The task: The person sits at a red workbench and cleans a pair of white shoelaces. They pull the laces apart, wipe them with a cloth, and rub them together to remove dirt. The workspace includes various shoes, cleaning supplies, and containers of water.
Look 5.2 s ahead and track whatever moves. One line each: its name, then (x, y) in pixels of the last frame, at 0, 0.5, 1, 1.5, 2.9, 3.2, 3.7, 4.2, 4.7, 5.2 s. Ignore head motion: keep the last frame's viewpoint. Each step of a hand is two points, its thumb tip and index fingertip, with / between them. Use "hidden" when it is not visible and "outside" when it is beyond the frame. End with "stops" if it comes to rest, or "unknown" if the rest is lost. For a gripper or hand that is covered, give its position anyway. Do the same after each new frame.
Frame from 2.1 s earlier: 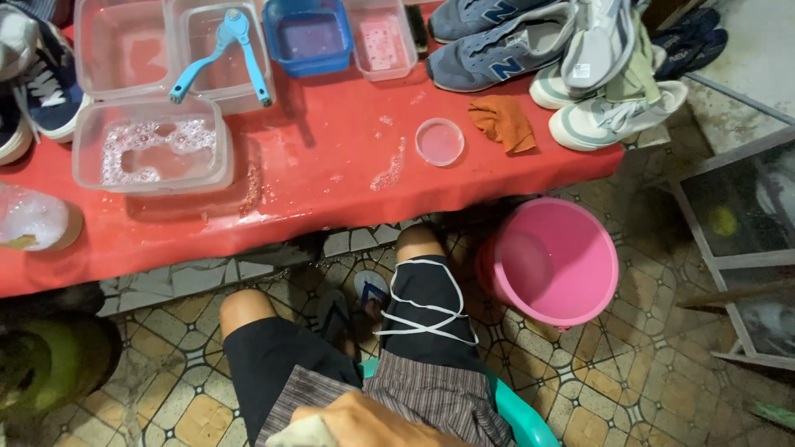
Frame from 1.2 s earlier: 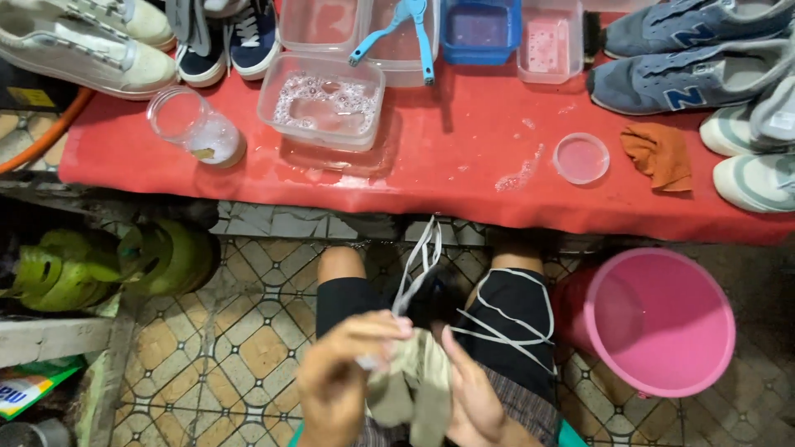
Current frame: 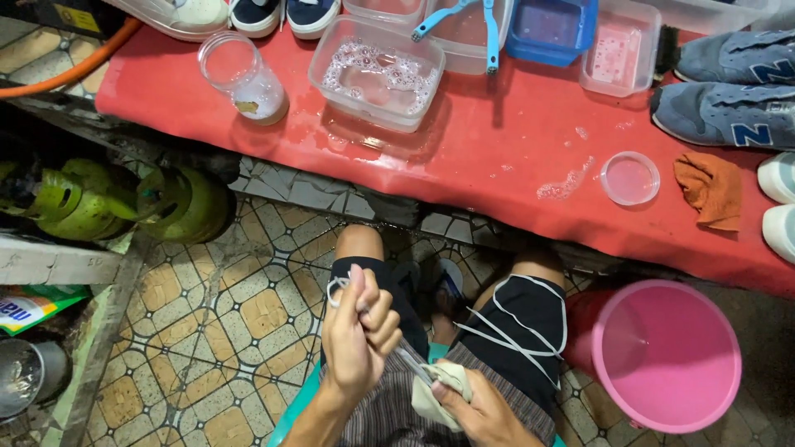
beige cloth: (441, 391) (472, 315) (475, 337) (478, 357) (491, 329) (461, 294) (379, 393) (405, 384) (415, 368) (438, 378)
white shoelace: (400, 351) (332, 306) (340, 364) (283, 331) (263, 327) (350, 296) (368, 346) (379, 315) (366, 305) (375, 311)
left hand: (353, 269)/(359, 309) (332, 298)/(350, 344) (229, 286)/(263, 339) (81, 309)/(146, 371) (205, 320)/(238, 390) (346, 252)/(335, 316) (338, 199)/(326, 247) (345, 193)/(334, 238) (314, 177)/(310, 218) (318, 191)/(311, 238)
right hand: (432, 382)/(438, 396) (493, 363)/(501, 336) unknown

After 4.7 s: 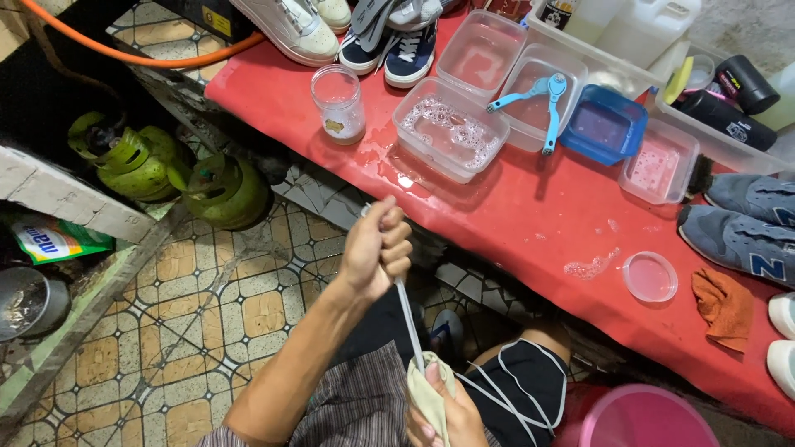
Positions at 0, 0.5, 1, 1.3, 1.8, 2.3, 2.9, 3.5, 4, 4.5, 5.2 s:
beige cloth: (429, 391) (441, 411) (505, 364) (433, 388) (455, 412) (548, 397) (546, 358) outside (543, 406) (505, 382) (510, 392)
white shoelace: (407, 317) (405, 328) (393, 301) (400, 312) (370, 339) (403, 324) (462, 331) (670, 303) outside stops
white shoelace: (519, 395) (519, 395) (519, 395) (519, 395) (519, 395) (519, 395) (519, 395) (519, 395) (519, 395) (508, 361) (502, 359)
left hand: (395, 198)/(383, 229) (399, 209)/(383, 245) (443, 293)/(416, 337) (430, 266)/(417, 309) (354, 217)/(350, 264) (451, 313)/(425, 336) (437, 293)/(447, 291) unknown
right hand: (433, 363)/(413, 377) (442, 384)/(423, 381) (516, 396)/(535, 365) (433, 358)/(418, 388) (448, 386)/(445, 428) (528, 398)/(554, 344) (528, 355)/(531, 350) outside (528, 397)/(530, 387) (495, 383)/(494, 382) (497, 390)/(491, 381)

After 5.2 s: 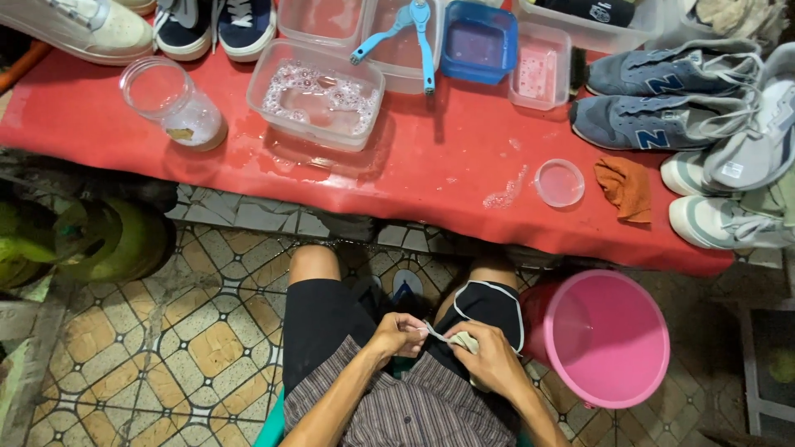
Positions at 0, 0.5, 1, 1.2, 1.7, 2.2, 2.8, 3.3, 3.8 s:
beige cloth: (465, 344) (466, 355) (477, 336) (475, 326) (479, 334) (511, 329) (604, 348) (569, 298) (422, 198)
white shoelace: (437, 333) (450, 334) (444, 321) (444, 305) (455, 300) (470, 298) (503, 348) (394, 191) (316, 202)
left hand: (428, 332)/(426, 331) (432, 328)/(428, 323) (453, 326)/(439, 318) (456, 315)/(451, 311) (451, 313)/(456, 291) (495, 309)/(517, 268) (623, 319)/(704, 258) (222, 107)/(238, 102) (245, 221)/(244, 220)
right hand: (453, 347)/(445, 341) (463, 362)/(457, 352) (456, 317)/(456, 312) (457, 306)/(454, 303) (455, 306)/(457, 301) (496, 287)/(495, 280) (583, 280)/(576, 273) (480, 285)/(481, 287) (385, 226)/(412, 228)

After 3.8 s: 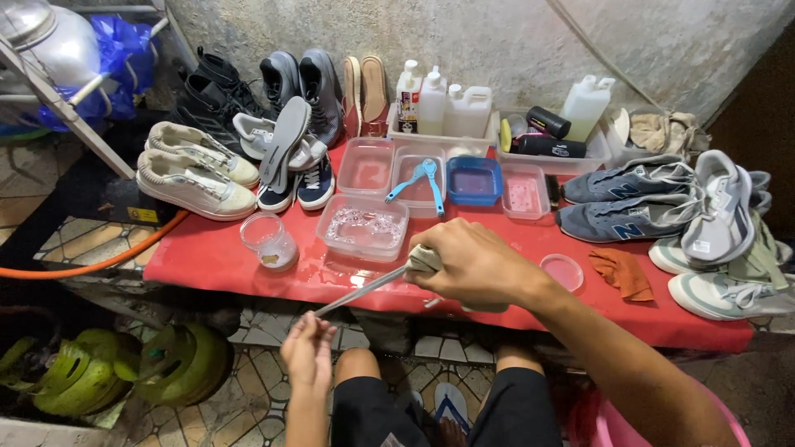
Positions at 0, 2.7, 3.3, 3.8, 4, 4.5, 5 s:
beige cloth: (429, 262) (535, 378) (445, 395) (462, 415) (474, 405) (441, 373) (452, 403)
white shoelace: (366, 289) (361, 327) (413, 410) (419, 349) (404, 335) (414, 268) (364, 263)
left hand: (313, 317)/(311, 316) (408, 287)/(397, 331) (399, 272)/(403, 319) (350, 247)/(364, 295) (334, 243)/(353, 288) (431, 247)/(430, 299) (312, 207)/(326, 256)
right hand: (410, 278)/(425, 280) (554, 346)/(520, 335) (439, 356)/(425, 380) (457, 376)/(448, 416) (469, 367)/(464, 399) (463, 293)/(428, 288) (442, 359)/(444, 384)

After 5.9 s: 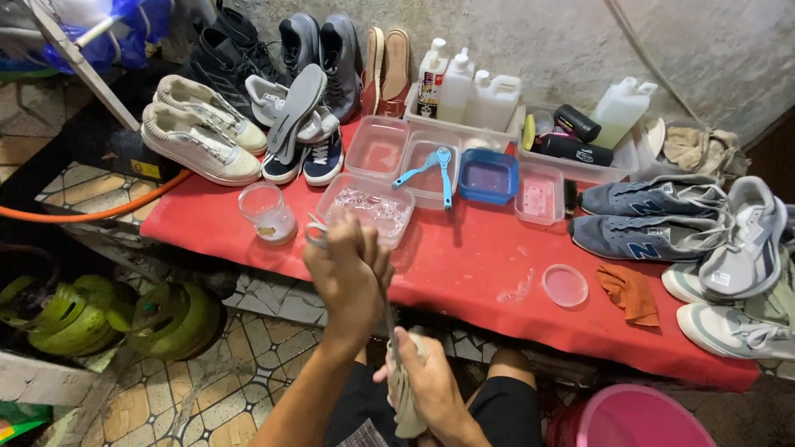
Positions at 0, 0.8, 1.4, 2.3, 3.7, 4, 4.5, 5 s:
beige cloth: (405, 382) (419, 380) (426, 378) (448, 357) (424, 373) (429, 375) (419, 434) (474, 388)
white shoelace: (389, 317) (445, 283) (383, 258) (429, 245) (425, 263) (381, 257) (469, 295) (476, 368)
left hand: (347, 214)/(360, 265) (450, 261)/(440, 315) (389, 227)/(388, 277) (454, 221)/(446, 269) (478, 251)/(467, 296) (435, 246)/(438, 282) (413, 228)/(420, 282) (447, 415)/(439, 435)
right hand: (402, 328)/(385, 372) (464, 324)/(455, 315) (425, 328)/(411, 368) (491, 293)/(466, 262) (438, 315)/(424, 322) (438, 322)/(419, 364) (435, 376)/(402, 400) (482, 336)/(462, 349)

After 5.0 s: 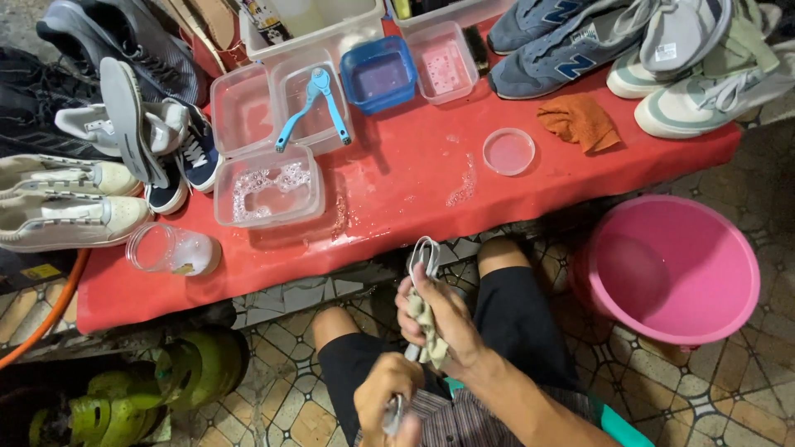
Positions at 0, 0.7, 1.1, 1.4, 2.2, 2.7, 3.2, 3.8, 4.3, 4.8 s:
beige cloth: (429, 329) (431, 379) (385, 388) (407, 388) (357, 384) (381, 386) (417, 345) (365, 387) (374, 374) (404, 357)
white shoelace: (419, 310) (397, 352) (343, 367) (310, 372) (390, 342) (328, 357) (291, 355) (324, 358) (343, 360) (329, 393)
left hand: (399, 383)/(406, 399) (380, 317)/(403, 330) (239, 301)/(271, 350) (60, 351)/(132, 404) (261, 272)/(295, 342) (163, 296)/(201, 360) (77, 357)/(139, 421) (253, 283)/(288, 353) (209, 329)/(247, 387) (104, 410)/outside
right hand: (414, 273)/(403, 295) (392, 378)/(394, 357) (362, 374)/(378, 391) (382, 360)/(397, 395) (349, 294)/(339, 342) (353, 319)/(370, 365) (402, 295)/(405, 328) (350, 307)/(349, 325) (344, 311)/(363, 356) (385, 296)/(397, 334)

